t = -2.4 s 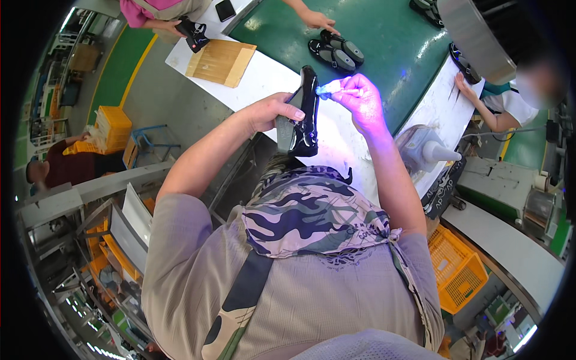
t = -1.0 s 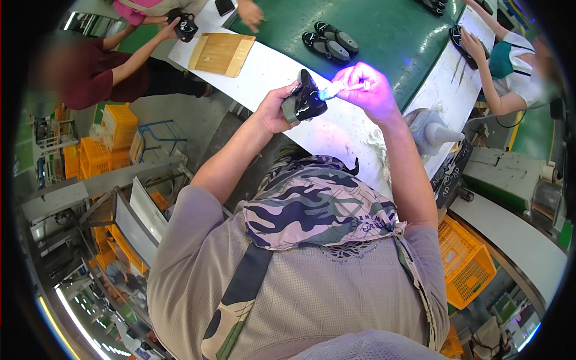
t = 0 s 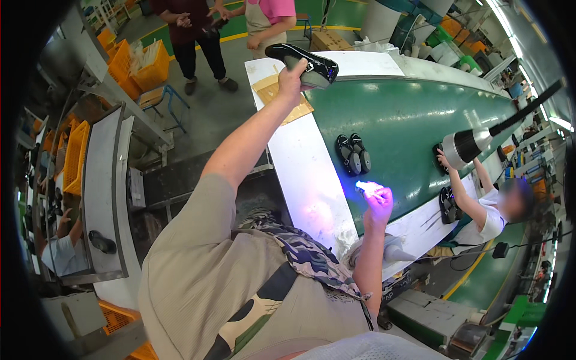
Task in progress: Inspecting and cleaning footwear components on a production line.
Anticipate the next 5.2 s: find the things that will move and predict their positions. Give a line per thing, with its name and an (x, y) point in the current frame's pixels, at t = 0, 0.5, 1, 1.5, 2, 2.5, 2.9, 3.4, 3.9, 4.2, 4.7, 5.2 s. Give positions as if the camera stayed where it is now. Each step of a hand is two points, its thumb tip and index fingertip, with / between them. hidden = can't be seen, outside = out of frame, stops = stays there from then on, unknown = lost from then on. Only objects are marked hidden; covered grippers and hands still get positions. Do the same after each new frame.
glossy black shoe: (306, 65) (313, 53) (311, 50) (290, 40) (286, 42) (240, 113) (143, 119) (136, 90) (206, 64) (188, 30) (182, 45) (209, 54)
small brush with cloth-wrapped tip: (370, 189) (357, 157) (314, 75) (295, 59) (293, 85) (326, 177) (174, 65) (152, 115) (300, 89) (374, 133) (333, 143) (314, 155)
left hand: (301, 59)/(308, 61) (316, 54)/(311, 56) (308, 57)/(305, 49) (285, 50)/(280, 39) (273, 58)/(267, 45) (241, 127)/(229, 115) (150, 129)/(137, 120) (123, 112)/(121, 103) (207, 72)/(197, 63) (178, 45)/(177, 35) (172, 55)/(175, 45) (202, 58)/(206, 50)
right hand: (366, 195)/(377, 195) (357, 163)/(367, 162) (317, 80)/(322, 71) (298, 64)/(301, 56) (299, 90)/(303, 80) (327, 179)/(333, 173) (191, 74)/(195, 55) (152, 119)/(150, 108) (307, 95)/(310, 87) (376, 132)/(382, 132) (332, 148)/(340, 145) (315, 160)/(323, 157)

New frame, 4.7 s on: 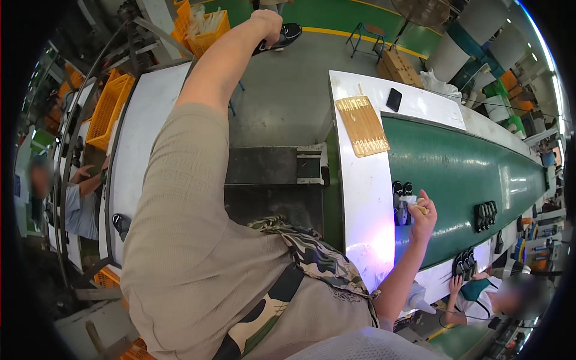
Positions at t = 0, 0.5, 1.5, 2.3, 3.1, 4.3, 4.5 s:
glossy black shoe: (280, 37) (305, 54) (429, 157) (450, 242) (465, 245) (448, 140) (441, 120)
small brush with cloth-wrapped tip: (413, 203) (393, 208) (389, 246) (421, 272) (435, 259) (402, 258) (397, 260)
left hand: (265, 45)/(270, 34) (297, 59)/(301, 50) (418, 158)/(421, 149) (438, 240)/(448, 232) (452, 233)/(456, 233) (439, 143)/(438, 134) (431, 120)/(433, 105)
right hand: (411, 208)/(419, 207) (392, 212)/(400, 212) (386, 249)/(394, 249) (418, 274)/(426, 274) (436, 264)/(441, 264) (400, 262)/(408, 263) (396, 264)/(404, 265)

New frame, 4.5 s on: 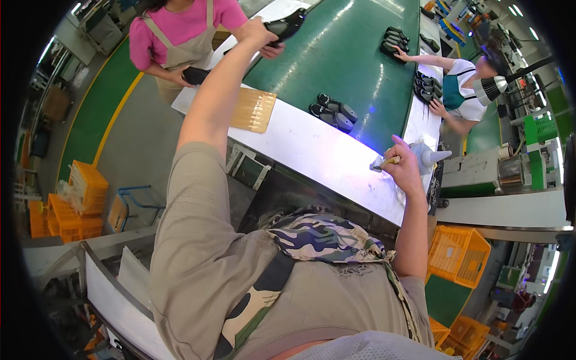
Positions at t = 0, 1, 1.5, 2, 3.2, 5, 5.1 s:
glossy black shoe: (283, 29) (286, 112) stops
glossy black shoe: (330, 118) (333, 105) (329, 88) (326, 92) (454, 130) (426, 125) (426, 126)
small brush with cloth-wrapped tip: (382, 163) (410, 171) (412, 150) (404, 147) (415, 109) (401, 92) (400, 93)
left hand: (276, 37)/(264, 25) (346, 108)/(324, 116) (345, 98)/(327, 110) (343, 106)/(331, 113) (385, 121)/(395, 109) (366, 137)/(365, 119) (367, 137)/(366, 120)
right hand: (385, 166)/(390, 160) (410, 172)/(415, 168) (412, 153)/(417, 151) (404, 148)/(409, 146) (417, 112)/(421, 110) (403, 98)/(409, 95) (402, 98)/(408, 95)

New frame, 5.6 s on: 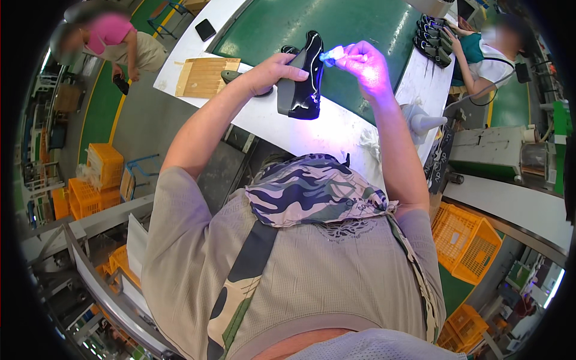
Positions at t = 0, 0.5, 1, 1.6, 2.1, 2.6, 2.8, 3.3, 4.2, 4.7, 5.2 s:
glossy black shoe: (304, 78) (308, 76) (317, 85) (330, 94) (329, 89) (340, 75) (349, 72) (368, 72) (376, 100) (378, 99) (374, 104)
small brush with cloth-wrapped tip: (337, 56) (336, 66) (344, 78) (360, 89) (361, 90) (389, 89) (401, 97) (413, 113) (398, 145) (407, 139) (400, 140)
left hand: (305, 77)/(311, 73) (309, 67)/(312, 69) (311, 69)/(317, 77) (318, 73)/(328, 82) (312, 72)/(331, 80) (332, 68)/(334, 66) (346, 72)/(341, 61) (366, 80)/(364, 63) (372, 96)/(373, 80) (369, 94)/(372, 76) (353, 98)/(357, 76)
right hand: (339, 62)/(348, 57) (340, 73)/(351, 69) (347, 83)/(358, 79) (363, 95)/(375, 91) (365, 95)/(378, 92) (390, 97)/(401, 96) (401, 103)/(412, 102) (415, 120)/(426, 122) (403, 140)/(405, 140) (413, 135)/(413, 135) (407, 136)/(408, 134)

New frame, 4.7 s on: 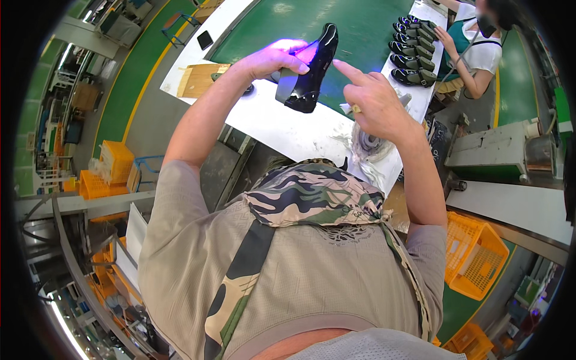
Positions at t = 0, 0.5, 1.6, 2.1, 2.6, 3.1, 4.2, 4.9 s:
glossy black shoe: (309, 71) (296, 71) (112, 282) (172, 318) (149, 295) hidden hidden hidden
glossy black shoe: (273, 77) (273, 77) (273, 77) (273, 77) (273, 77) (289, 71) (297, 65) (293, 64)
small brush with cloth-wrapped tip: (350, 108) (343, 110) (223, 137) (208, 148) (298, 123) (349, 123) (330, 114) (377, 140)
left hand: (306, 70)/(316, 57) (292, 76)/(302, 60) (133, 257)/(138, 264) (151, 256)/(149, 259) (236, 127)/(232, 123) (297, 62)/(281, 58) (305, 75)/(298, 59) (290, 64)/(292, 66)
right hand: (357, 104)/(356, 103) (351, 106)/(350, 102) (226, 138)/(227, 131) (214, 147)/(212, 140) (300, 126)/(305, 118) (348, 127)/(355, 127) (331, 115)/(338, 113) (378, 142)/(383, 144)

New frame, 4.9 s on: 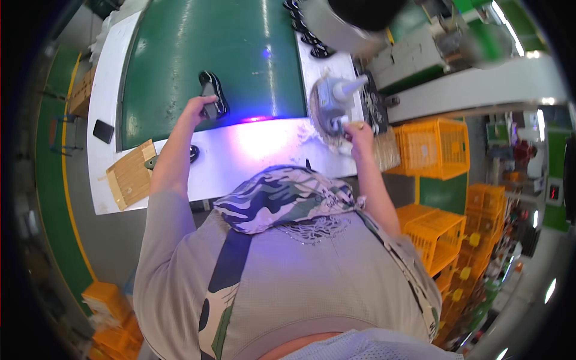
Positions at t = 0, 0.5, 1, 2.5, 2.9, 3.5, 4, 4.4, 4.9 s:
glossy black shoe: (213, 94) (247, 138) (260, 137) (248, 139) (236, 132) (233, 115) (239, 132) (239, 144) (241, 150)
small brush with cloth-wrapped tip: (342, 123) (340, 122) (334, 125) (262, 70) (248, 91) (261, 83) (262, 69) (256, 85) (266, 123)
left hand: (215, 98)/(214, 98) (240, 130)/(246, 125) (260, 136)/(259, 125) (243, 125)/(241, 112) (228, 123)/(227, 107) (221, 124)/(220, 101) (245, 158)/(232, 125) (249, 150)/(244, 133) (241, 142)/(244, 139)
right hand: (345, 124)/(349, 123) (341, 124)/(346, 122) (340, 125)/(339, 124) (271, 73)/(278, 64) (259, 95)/(260, 85) (273, 88)/(275, 76) (273, 75)/(275, 64) (264, 89)/(269, 79) (275, 126)/(279, 114)

